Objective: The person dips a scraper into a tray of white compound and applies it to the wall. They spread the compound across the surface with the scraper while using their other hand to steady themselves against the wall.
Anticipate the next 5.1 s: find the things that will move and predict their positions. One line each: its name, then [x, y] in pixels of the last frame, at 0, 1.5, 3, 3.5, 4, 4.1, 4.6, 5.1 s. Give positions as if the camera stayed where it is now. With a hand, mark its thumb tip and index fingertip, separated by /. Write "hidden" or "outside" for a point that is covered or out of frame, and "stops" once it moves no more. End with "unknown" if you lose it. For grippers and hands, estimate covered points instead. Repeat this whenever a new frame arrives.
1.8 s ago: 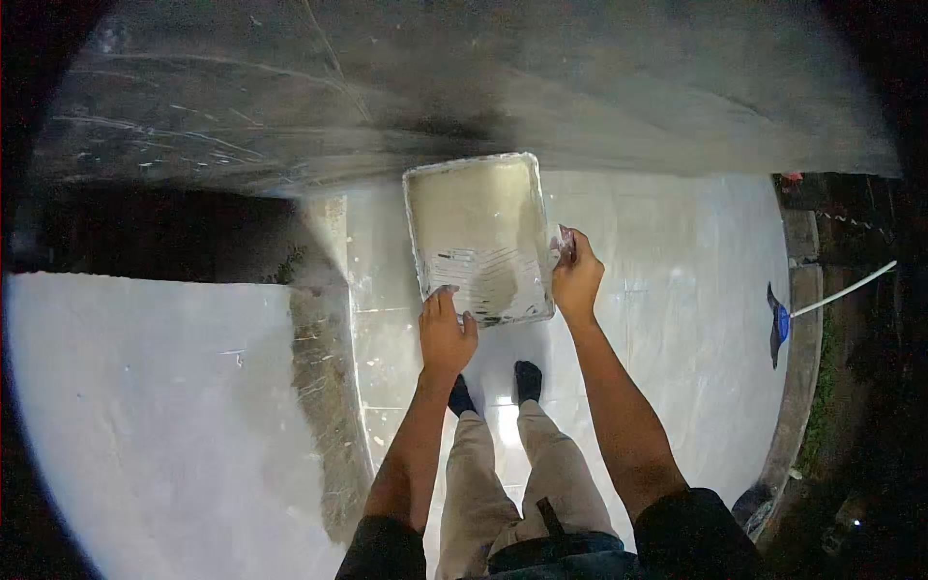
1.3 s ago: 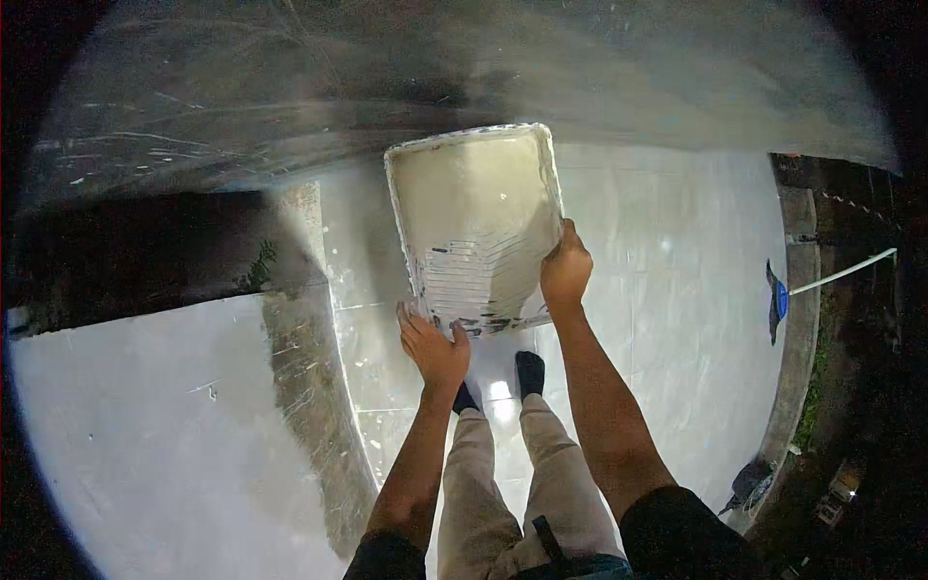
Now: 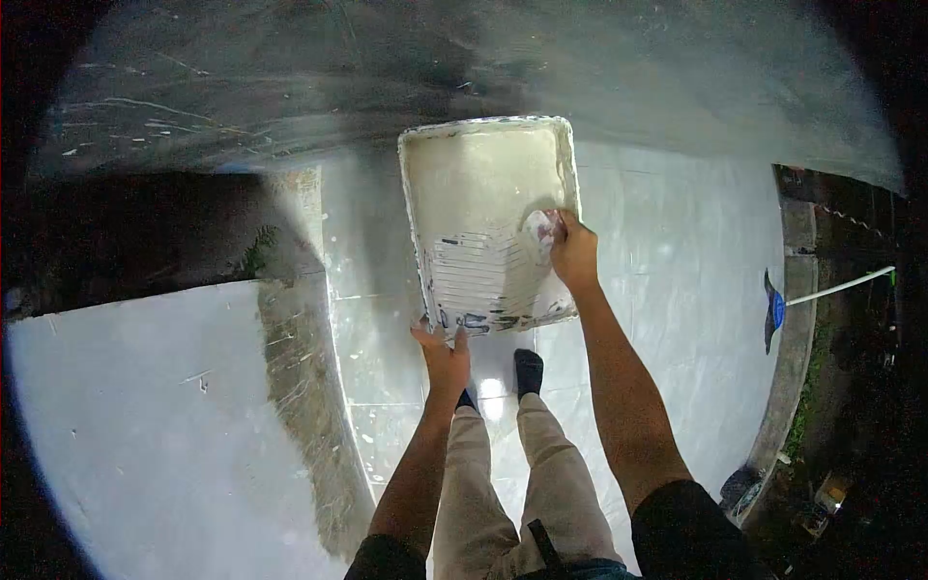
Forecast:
red scraper coated in white compound: [544, 229] [472, 274] [460, 277] [302, 304] hidden hidden hidden hidden
left hand: [459, 332]/[416, 313] [423, 318]/[403, 304] [392, 317]/[384, 293] [222, 437]/[160, 388] unknown
right hand: [559, 233]/[552, 212] [493, 275]/[482, 257] [471, 274]/[470, 261] [349, 299]/[321, 241] unknown

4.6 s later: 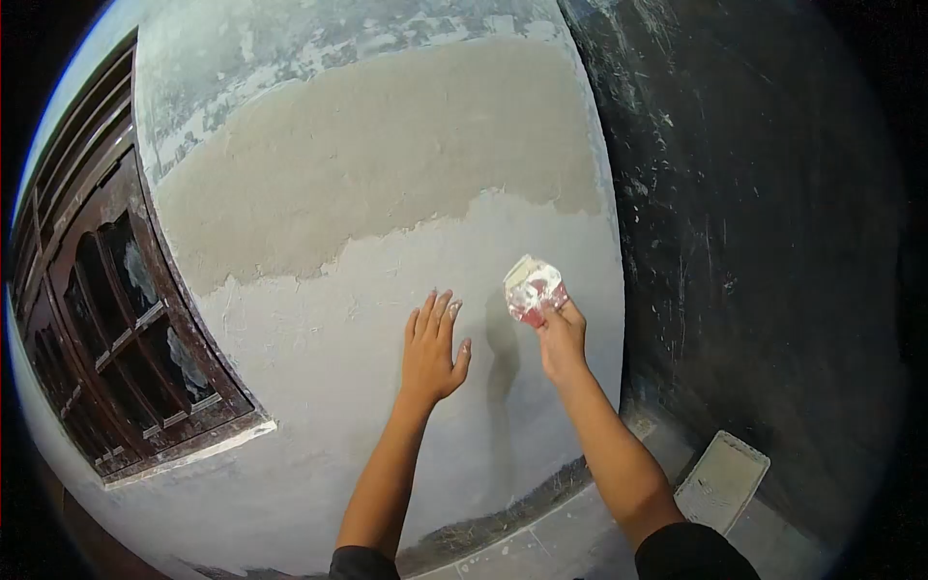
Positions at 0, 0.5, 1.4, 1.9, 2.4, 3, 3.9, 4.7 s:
red scraper coated in white compound: [534, 290] [508, 214] [523, 212] [538, 179] [527, 182] [532, 183] [494, 210] [483, 209]
left hand: [464, 342]/[455, 303] [438, 252]/[441, 220] [441, 245]/[443, 220] [442, 245]/[442, 217] [441, 245]/[442, 214] [440, 248]/[442, 217] [448, 248]/[442, 219] [443, 239]/[436, 212]
right hand: [541, 302]/[537, 284] [518, 238]/[518, 215] [536, 221]/[552, 178] [544, 180]/[547, 156] [525, 187]/[522, 164] [531, 188]/[535, 164] [486, 231]/[487, 222] [491, 206]/[495, 180]

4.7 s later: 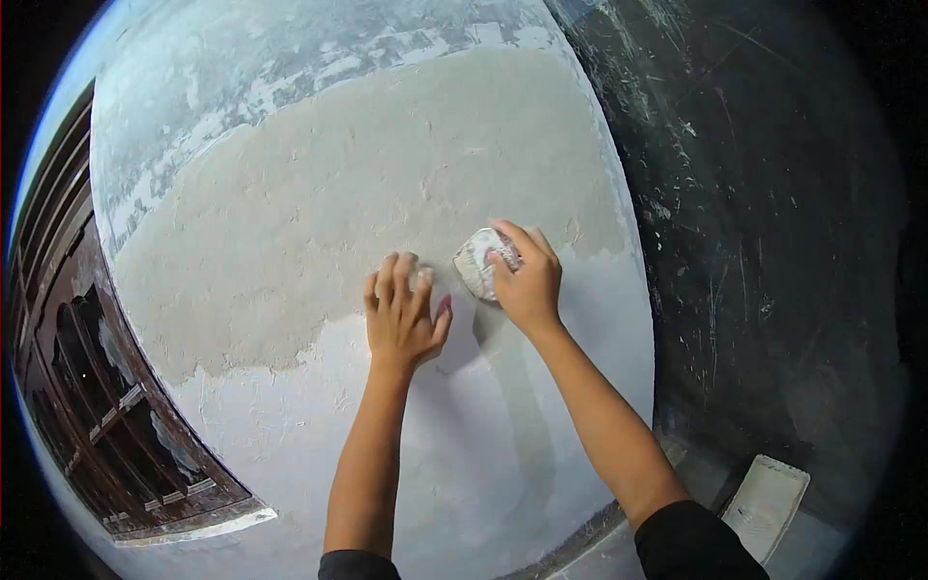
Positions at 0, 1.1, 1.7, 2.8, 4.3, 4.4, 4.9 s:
red scraper coated in white compound: [486, 261] [538, 227] [480, 262] [536, 255] [719, 350] [719, 354] [733, 412]
left hand: [440, 302]/[427, 271] [435, 298]/[421, 267] [438, 300]/[425, 269] [441, 304]/[437, 276] [655, 366]/[659, 338] [651, 368]/[658, 343] [640, 413]/[642, 389]
right hand: [496, 256]/[498, 223] [537, 229]/[542, 202] [495, 256]/[490, 228] [554, 250]/[558, 221] [729, 348]/[733, 334] [729, 353]/[732, 340] [739, 415]/[746, 402]

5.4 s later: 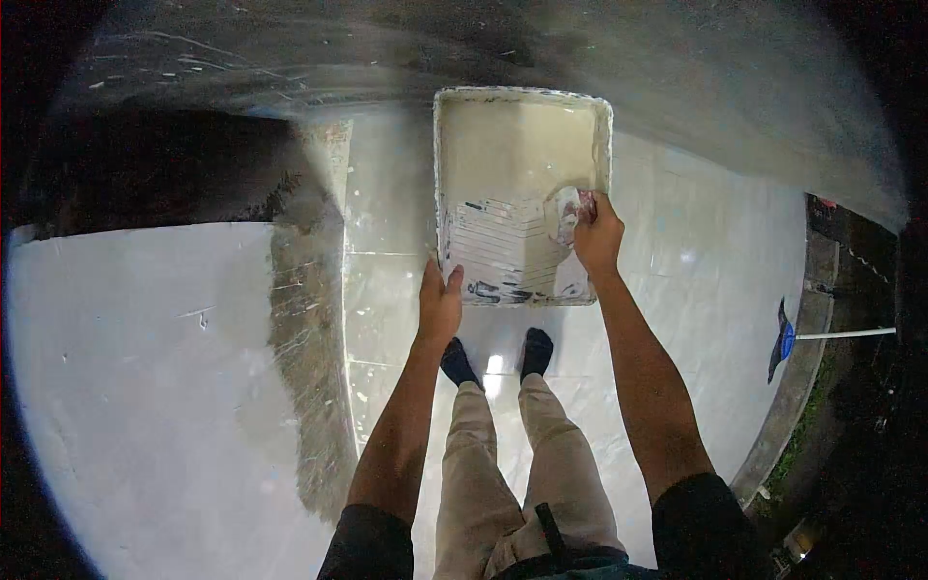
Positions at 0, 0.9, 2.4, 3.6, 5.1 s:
red scraper coated in white compound: [571, 212] [492, 189] [468, 267] [485, 236] hidden
left hand: [458, 269]/[438, 249] [434, 275]/[443, 273] [422, 269]/[445, 264] [398, 271]/[394, 244] unknown
right hand: [586, 209]/[586, 191] [496, 187]/[492, 165] [484, 262]/[494, 247] [508, 231]/[511, 223] unknown

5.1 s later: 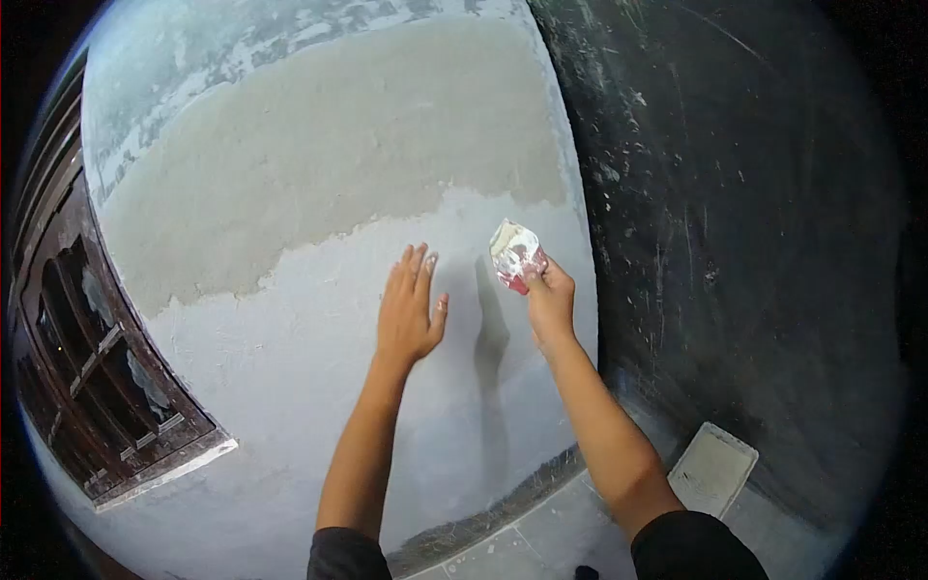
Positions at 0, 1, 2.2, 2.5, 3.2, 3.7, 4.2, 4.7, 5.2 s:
red scraper coated in white compound: [518, 255] [448, 236] [497, 172] [490, 168] [444, 188] [459, 180] [490, 173] [485, 193] [467, 175]
left hand: [441, 294]/[433, 252] [391, 262]/[382, 237] [402, 243]/[396, 216] [400, 242]/[399, 208] [405, 243]/[398, 214] stops
right hand: [525, 267]/[519, 250] [453, 257]/[456, 223] [488, 173]/[493, 150] [494, 174]/[497, 147] [453, 189]/[448, 164] [469, 176]/[469, 150] [496, 172]/[507, 150] [489, 189]/[495, 168] [472, 175]/[476, 153]

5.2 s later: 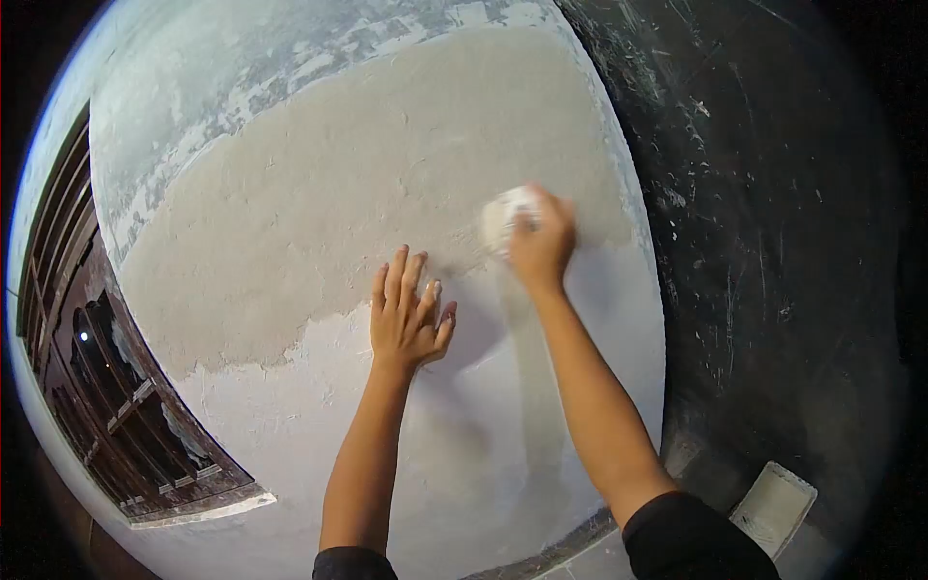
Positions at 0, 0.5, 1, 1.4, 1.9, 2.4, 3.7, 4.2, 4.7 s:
red scraper coated in white compound: [512, 220] [533, 232] [620, 269] [745, 342] [750, 348] [760, 391] [758, 456] [755, 460] [727, 480]
left hand: [443, 309]/[440, 276] [447, 306]/[443, 283] [545, 334]/[542, 305] [675, 386]/[678, 353] [668, 378]/[665, 344] [688, 414]/[694, 385] [679, 497]/[674, 523] [681, 499]/[672, 523] [671, 502]/[658, 524]
right hand: [518, 219]/[520, 192] [551, 223]/[555, 191] [643, 269]/[645, 224] [761, 344]/[769, 310] [763, 349]/[774, 324] [766, 393]/[771, 380] [762, 461]/[764, 448] [756, 462]/[762, 449] [733, 478]/[739, 470]

